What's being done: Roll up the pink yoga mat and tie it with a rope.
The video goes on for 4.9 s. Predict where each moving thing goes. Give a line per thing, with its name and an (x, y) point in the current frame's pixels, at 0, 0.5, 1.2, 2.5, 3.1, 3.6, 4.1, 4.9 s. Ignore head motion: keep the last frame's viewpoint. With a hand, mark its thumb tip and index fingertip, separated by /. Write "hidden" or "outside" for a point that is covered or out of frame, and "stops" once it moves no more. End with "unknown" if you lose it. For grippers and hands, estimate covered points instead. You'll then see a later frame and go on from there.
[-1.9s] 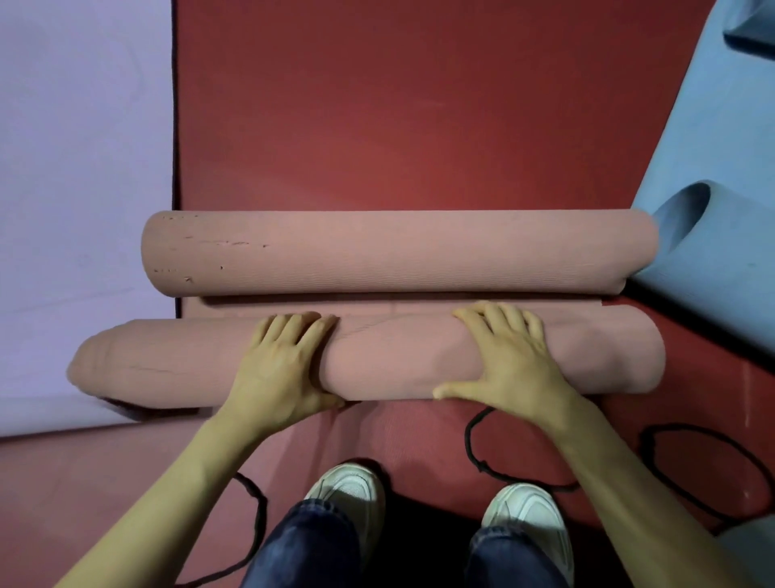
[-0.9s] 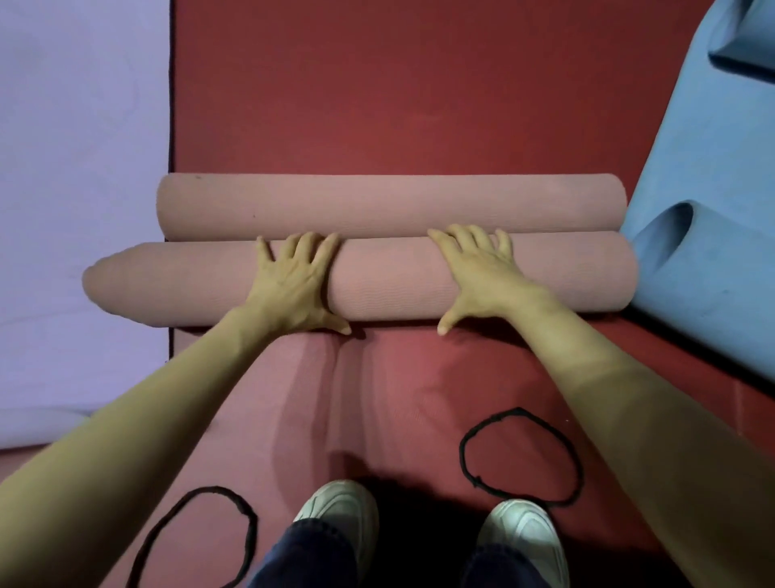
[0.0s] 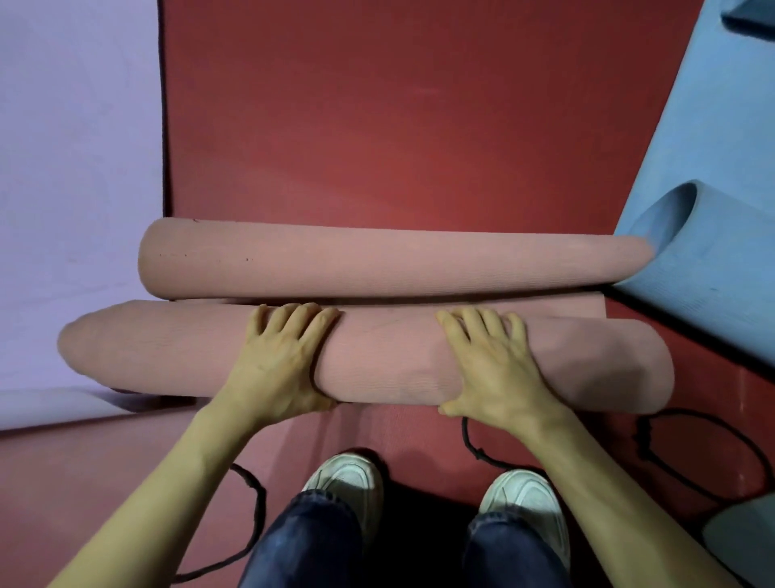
pink yoga mat: (378, 342) (378, 316) (383, 248) (375, 313) (374, 253) (367, 250) (448, 260) hidden
left hand: (349, 400)/(328, 315) (345, 367)/(332, 269) (373, 299)/(329, 220) (357, 332)/(339, 293) (394, 290)/(374, 201) (401, 292)/(380, 205) (441, 326)/(390, 209) unknown
right hand: (442, 423)/(445, 320) (413, 276)/(438, 257) (440, 309)/(448, 207) (440, 349)/(442, 279) (446, 265)/(445, 246) (462, 245)/(453, 257) (522, 227)/(510, 238) unknown

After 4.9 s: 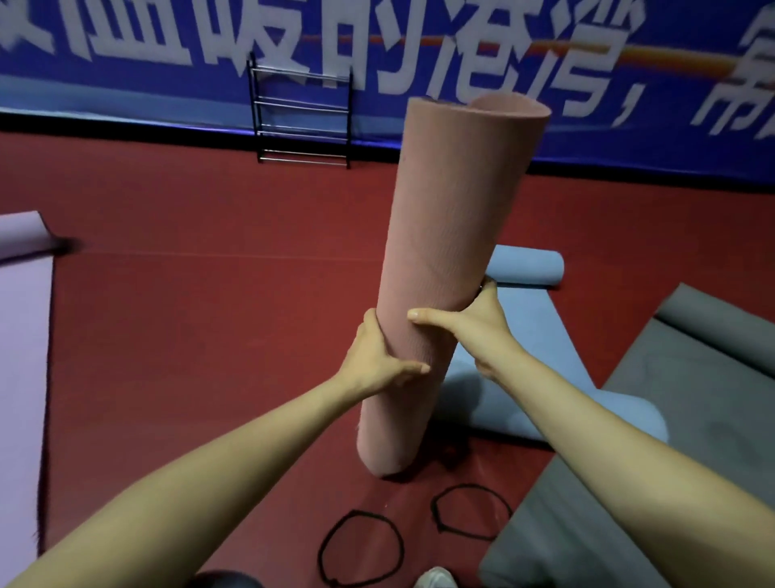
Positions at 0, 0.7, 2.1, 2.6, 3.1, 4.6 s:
pink yoga mat: (430, 285) (451, 324) (425, 322) (432, 324) (435, 335) (424, 376)
left hand: (430, 371)/(389, 319) (458, 130)/(455, 138) (414, 103)/(411, 118) (415, 112)/(422, 126) (423, 125)/(420, 129) (283, 151)/(300, 158)
right hand: (408, 313)/(460, 275) (496, 150)/(515, 141) (485, 103)/(476, 96) (503, 94)/(469, 99) (492, 135)/(453, 133) (354, 286)/(422, 117)

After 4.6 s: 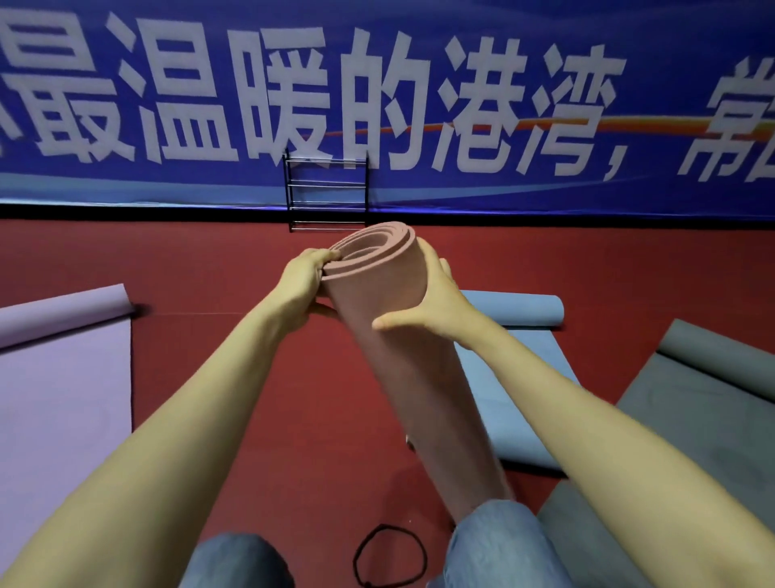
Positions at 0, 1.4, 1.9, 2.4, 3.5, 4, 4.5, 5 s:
pink yoga mat: (418, 376) hidden hidden (473, 505) (468, 514) (470, 505) (459, 497) (423, 497)
black rope loop: (390, 558) (391, 570) (346, 490) (357, 505) (371, 485) (377, 476) (379, 463) (384, 482)
left hand: (336, 255)/(345, 258) (365, 549)/(352, 542) (343, 504)/(338, 503) (355, 506)/(354, 499) (389, 460)/(391, 461) (373, 470)/(365, 469) (365, 444)/(362, 462) (296, 441)/(286, 449)

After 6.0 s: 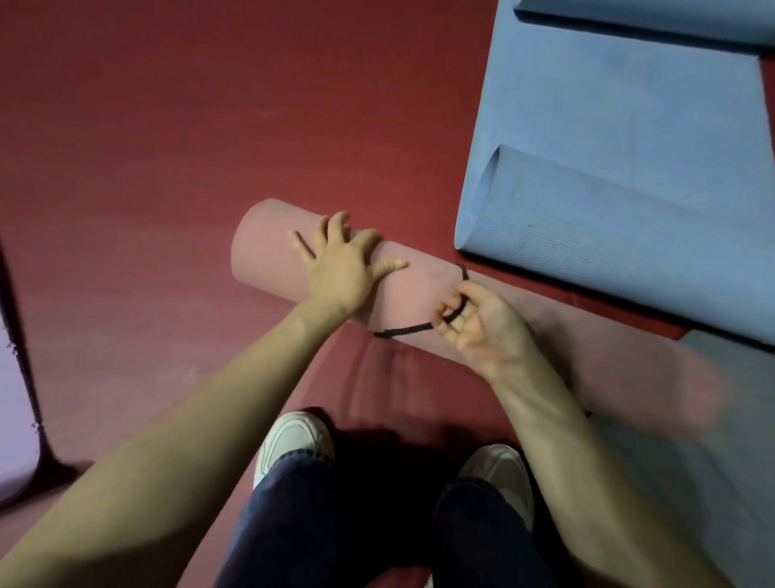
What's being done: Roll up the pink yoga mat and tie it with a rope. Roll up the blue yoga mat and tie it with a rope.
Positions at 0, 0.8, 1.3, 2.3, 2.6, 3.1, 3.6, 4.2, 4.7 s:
pink yoga mat: (466, 313) (461, 311) (459, 326) (325, 262) (313, 238) (261, 157) (236, 96) (258, 126) (258, 126)
black rope loop: (438, 319) (505, 320) (489, 330) (312, 230) (301, 199) (256, 108) (241, 48) (255, 61) (255, 61)
blue yoga mat: (630, 152) (630, 152) (630, 152) (630, 152) (630, 152) (630, 152) (630, 152) (669, 142) (660, 138)
left hand: (403, 259)/(379, 235) (446, 287)/(407, 252) (437, 315)/(345, 276) (306, 279)/(292, 272) (323, 283)/(292, 268) (286, 285)/(240, 251) (234, 222)/(211, 197) (507, 249)/(475, 221) (401, 209)/(382, 206)
right hand: (447, 285)/(454, 289) (517, 282)/(515, 278) (478, 334)/(499, 277) (354, 385)/(386, 302) (333, 358)/(374, 285) (304, 305)/(322, 268) (326, 230)/(328, 213) (554, 276)/(567, 260) (540, 277)/(558, 239)

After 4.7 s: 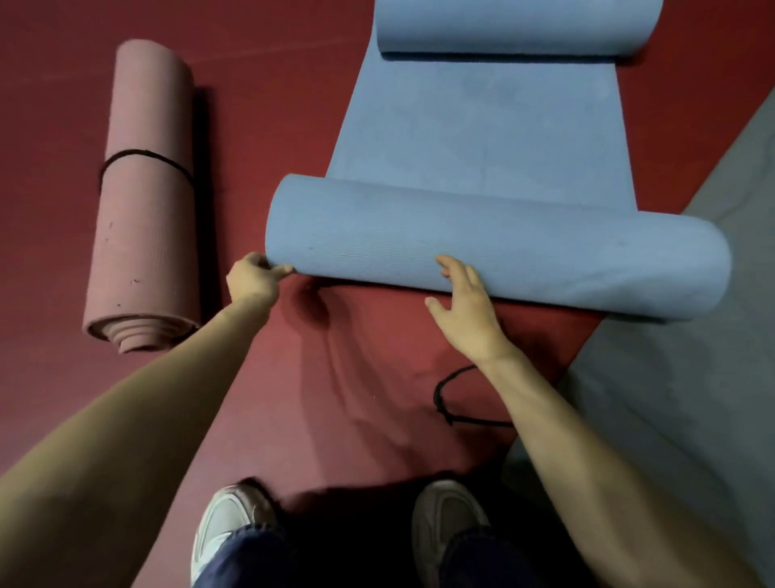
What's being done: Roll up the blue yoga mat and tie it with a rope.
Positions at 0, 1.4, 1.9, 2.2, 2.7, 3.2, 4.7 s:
blue yoga mat: (490, 152) (474, 274) (478, 317) (475, 347) (474, 358) (470, 348) (470, 324)
left hand: (290, 265)/(275, 266) (442, 445)/(418, 417) (440, 515)/(430, 463) (436, 540)/(425, 502) (428, 567)/(411, 541) (426, 504)/(406, 493) (424, 490)/(405, 461)
right hand: (429, 298)/(438, 259) (488, 479)/(497, 439) (507, 525)/(504, 488) (502, 559)/(502, 525) (498, 580)/(499, 559) (498, 515)/(502, 514) (483, 486)/(489, 478)

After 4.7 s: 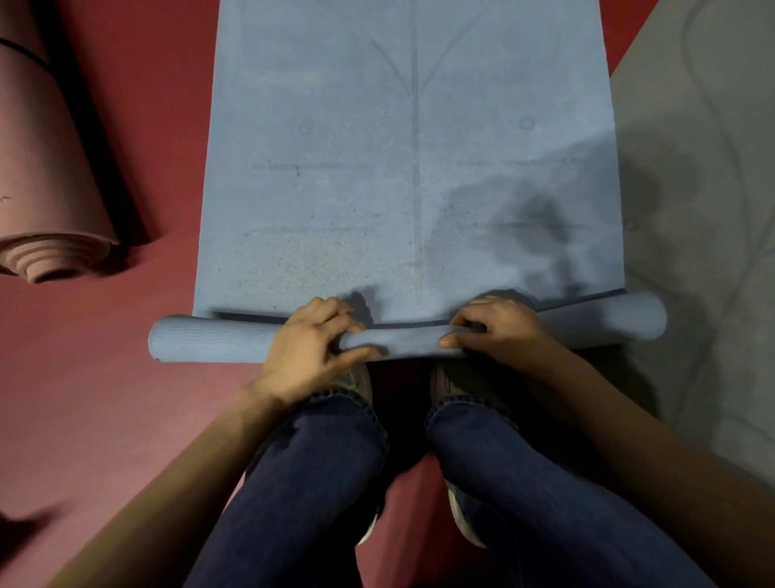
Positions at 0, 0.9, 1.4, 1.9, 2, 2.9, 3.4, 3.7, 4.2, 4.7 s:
blue yoga mat: (412, 182) (412, 172) (411, 163) (411, 155) (410, 154) (405, 102) (406, 81) (406, 61) (403, 47) (406, 51)
left hand: (379, 352)/(363, 333) (364, 337)/(357, 308) (367, 308)/(363, 291) (375, 322)/(356, 292) (372, 314)/(356, 288) (380, 267)/(359, 249) (384, 229)/(367, 223) (369, 209)/(361, 209) (391, 198)/(367, 181) (367, 207)/(336, 181)
right hand: (438, 338)/(448, 333) (444, 313)/(449, 298) (449, 319)/(453, 293) (445, 292)/(442, 273) (445, 292)/(446, 276) (440, 257)/(448, 235) (433, 260)/(443, 223) (431, 227)/(433, 196) (443, 227)/(454, 177) (450, 213)/(461, 156)

